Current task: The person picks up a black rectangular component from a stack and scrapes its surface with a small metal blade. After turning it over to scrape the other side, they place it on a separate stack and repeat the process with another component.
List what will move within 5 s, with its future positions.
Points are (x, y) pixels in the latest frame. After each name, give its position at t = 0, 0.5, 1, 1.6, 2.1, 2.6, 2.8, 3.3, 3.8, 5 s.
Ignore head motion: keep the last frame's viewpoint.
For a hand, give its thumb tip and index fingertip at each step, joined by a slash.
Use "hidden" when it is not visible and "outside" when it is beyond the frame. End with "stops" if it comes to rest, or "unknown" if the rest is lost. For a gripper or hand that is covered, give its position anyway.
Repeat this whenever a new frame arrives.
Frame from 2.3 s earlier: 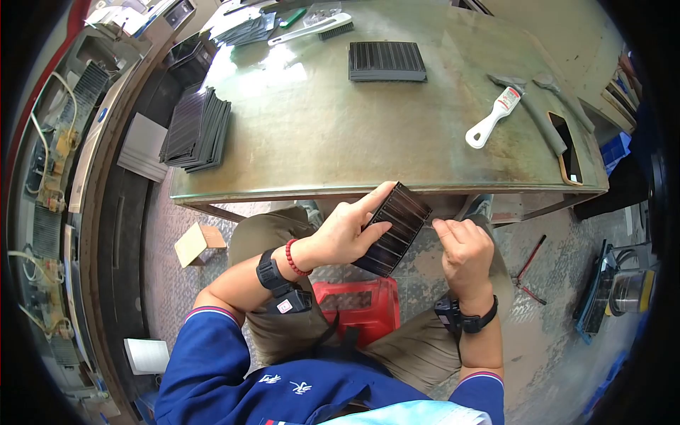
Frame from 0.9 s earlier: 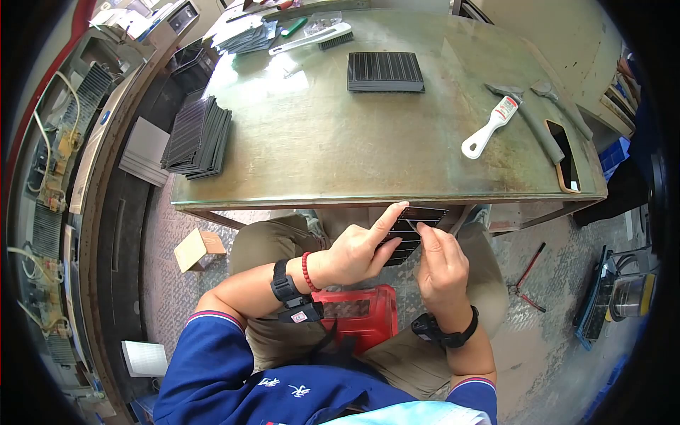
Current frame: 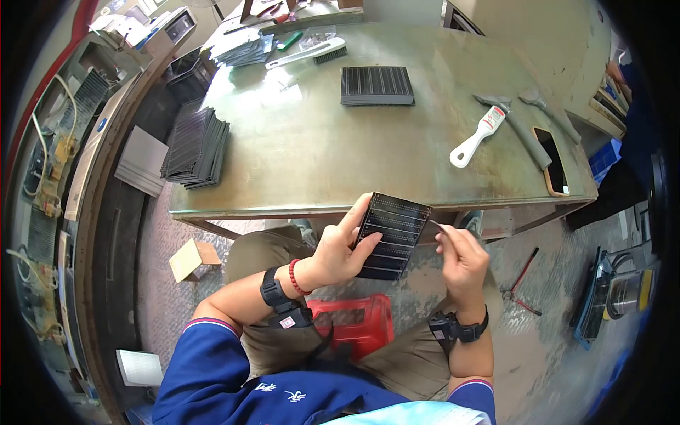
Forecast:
black rectangular panel: (391, 236) (395, 249) (399, 251) (401, 242) (400, 242) (396, 242) (391, 252) (394, 265) (386, 281) (381, 237)
small metal blade: (436, 224) (452, 217) (474, 221) (404, 233) (413, 231) (434, 229) (456, 224) (436, 228) (418, 246) hidden
left hand: (374, 238)/(367, 193) (383, 241)/(377, 199) (388, 251)/(381, 206) (385, 251)/(379, 206) (388, 250)/(384, 209) (384, 241)/(379, 202) (385, 239)/(392, 207) (390, 249)/(400, 221) (391, 267)/(404, 236) (371, 228)/(373, 183)
right hand: (446, 242)/(444, 225) (427, 240)/(448, 212) (461, 223)/(461, 216) (416, 254)/(417, 229) (424, 256)/(426, 229) (447, 247)/(445, 227) (460, 235)/(455, 224) (446, 235)/(446, 224) (428, 252)/(426, 241) (447, 244)/(447, 241)

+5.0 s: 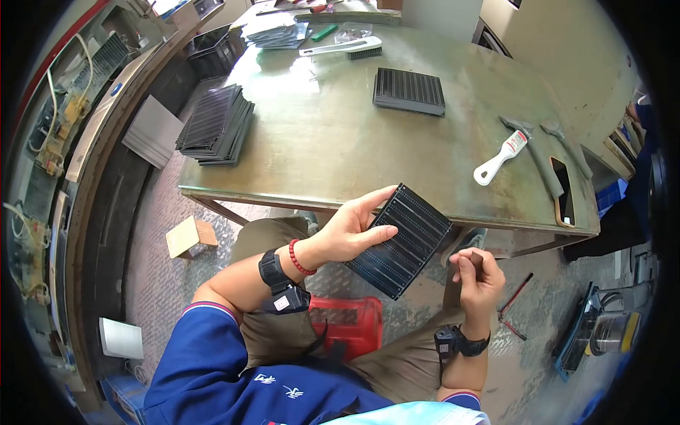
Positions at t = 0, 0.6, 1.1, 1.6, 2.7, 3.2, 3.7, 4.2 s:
black rectangular panel: (401, 241) (406, 244) (400, 264) (398, 246) (389, 282) (388, 283) (388, 279) (385, 265)
small metal blade: hidden (464, 246) (396, 277) (433, 279) (404, 256) (404, 258) (405, 263) (407, 267)
left hand: (393, 231)/(399, 187) (396, 241)/(399, 196) (396, 269)/(414, 218) (392, 248)/(403, 199) (394, 276)/(411, 240) (394, 277)/(412, 240) (391, 274)/(413, 239) (391, 262)/(412, 224)
right hand: (461, 257)/(462, 254) (444, 249)/(446, 242) (401, 275)/(407, 266) (430, 276)/(435, 269) (418, 272)/(416, 252) (416, 274)/(414, 253) (419, 279)/(416, 258) (422, 282)/(418, 264)

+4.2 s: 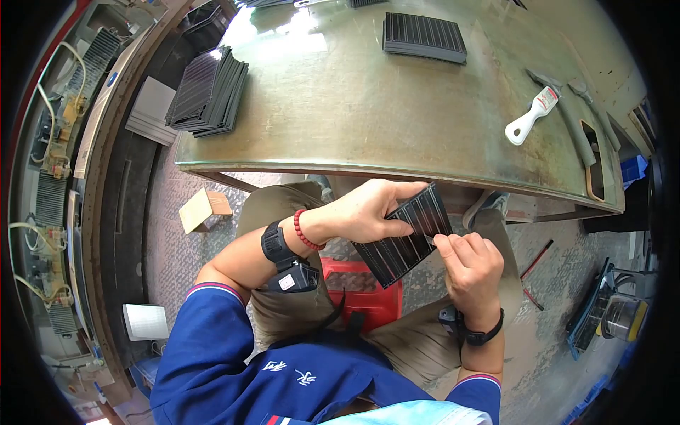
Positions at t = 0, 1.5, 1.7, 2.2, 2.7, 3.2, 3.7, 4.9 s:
black rectangular panel: (405, 237) (441, 219) (437, 211) (443, 207) (445, 208) (440, 212) (434, 202) (447, 203)
small metal blade: (430, 239) hidden hidden (437, 218) (436, 217) (453, 212) (480, 210) (464, 213)
left hand: (412, 233)/(436, 188) (428, 219)/(438, 179) (428, 214)/(427, 162) (422, 223)/(428, 172) (425, 223)/(432, 174) (423, 221)/(429, 176) (419, 203)/(420, 157) (429, 226)/(431, 172)
right hand: (447, 256)/(442, 235) (484, 216)/(484, 206) (468, 226)/(488, 204) (449, 237)/(452, 214) (448, 235)/(451, 210) (462, 233)/(467, 211) (484, 224)/(487, 211) (474, 226)/(479, 212)

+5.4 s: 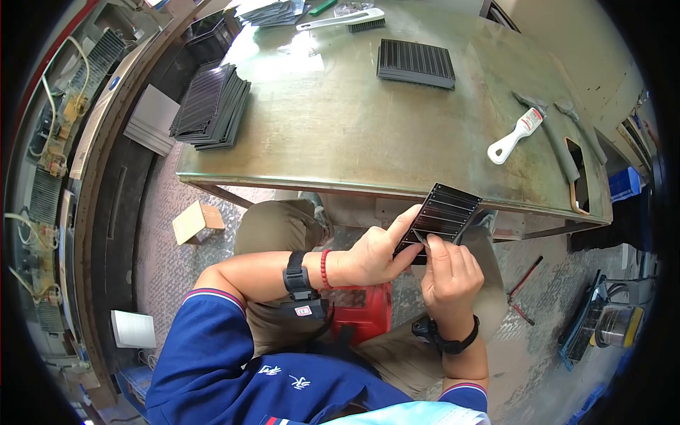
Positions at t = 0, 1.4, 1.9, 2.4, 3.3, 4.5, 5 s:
black rectangular panel: (437, 221) (425, 215) (424, 244) (423, 245) (416, 226) (429, 208) (432, 219)
small metal blade: (421, 238) (458, 237) (424, 241) (422, 239) (434, 249) (441, 232) (414, 238)
left hand: (415, 249)/(418, 198) (408, 232)/(415, 191) (409, 253)/(426, 213) (411, 253)/(428, 215) (400, 239)/(419, 196) (414, 240)/(414, 178) (411, 249)/(425, 195)
right hand: (431, 251)/(435, 234) (464, 247)/(468, 236) (441, 260)/(438, 233) (436, 259)/(436, 232) (450, 266)/(447, 248) (454, 244)/(454, 231) (428, 260)/(431, 232)

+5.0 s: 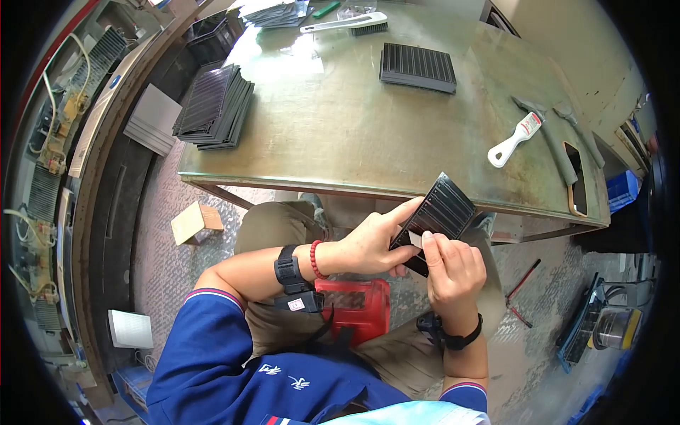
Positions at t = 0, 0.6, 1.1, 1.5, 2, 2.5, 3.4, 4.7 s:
black rectangular panel: (433, 221) (432, 222) (426, 215) (426, 201) (433, 200) (436, 202) (433, 206) (437, 190)
small metal blade: (415, 239) (418, 239) (431, 245) (445, 240) (431, 232) (416, 230) (441, 229) (470, 218)
left hand: (413, 250)/(427, 197) (411, 249)/(426, 197) (405, 240)/(418, 188) (405, 230)/(410, 175) (413, 236)/(414, 177) (408, 241)/(411, 184) (410, 239)/(415, 189) (412, 229)/(412, 178)
right hand: (430, 260)/(432, 233) (431, 262)/(432, 234) (444, 264)/(444, 240) (455, 253)/(455, 240) (442, 250)/(443, 231) (428, 252)/(428, 226) (451, 251)/(451, 229) (457, 232)/(458, 220)

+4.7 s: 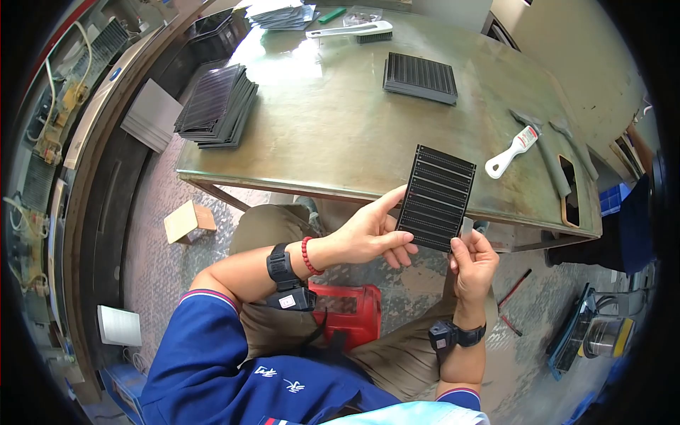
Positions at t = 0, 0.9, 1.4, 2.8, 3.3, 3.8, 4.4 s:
black rectangular panel: (436, 199) (438, 211) (441, 214) (436, 194) (428, 198) (426, 201) (429, 206)
small metal blade: (466, 226) (410, 246) (410, 246) (457, 229) (460, 224) (461, 223) (466, 227)
left hand: (410, 236)/(412, 186) (401, 248)/(421, 200) (402, 248)/(424, 205) (408, 231)/(413, 199) (406, 213)/(405, 228) (409, 226)/(409, 233) (411, 234)/(410, 239)
right hand: (453, 239)/(455, 228) (422, 265)/(422, 241) (423, 266)/(423, 240) (451, 240)/(451, 226) (452, 236)/(448, 230) (454, 235)/(450, 235) (450, 234)/(451, 235)

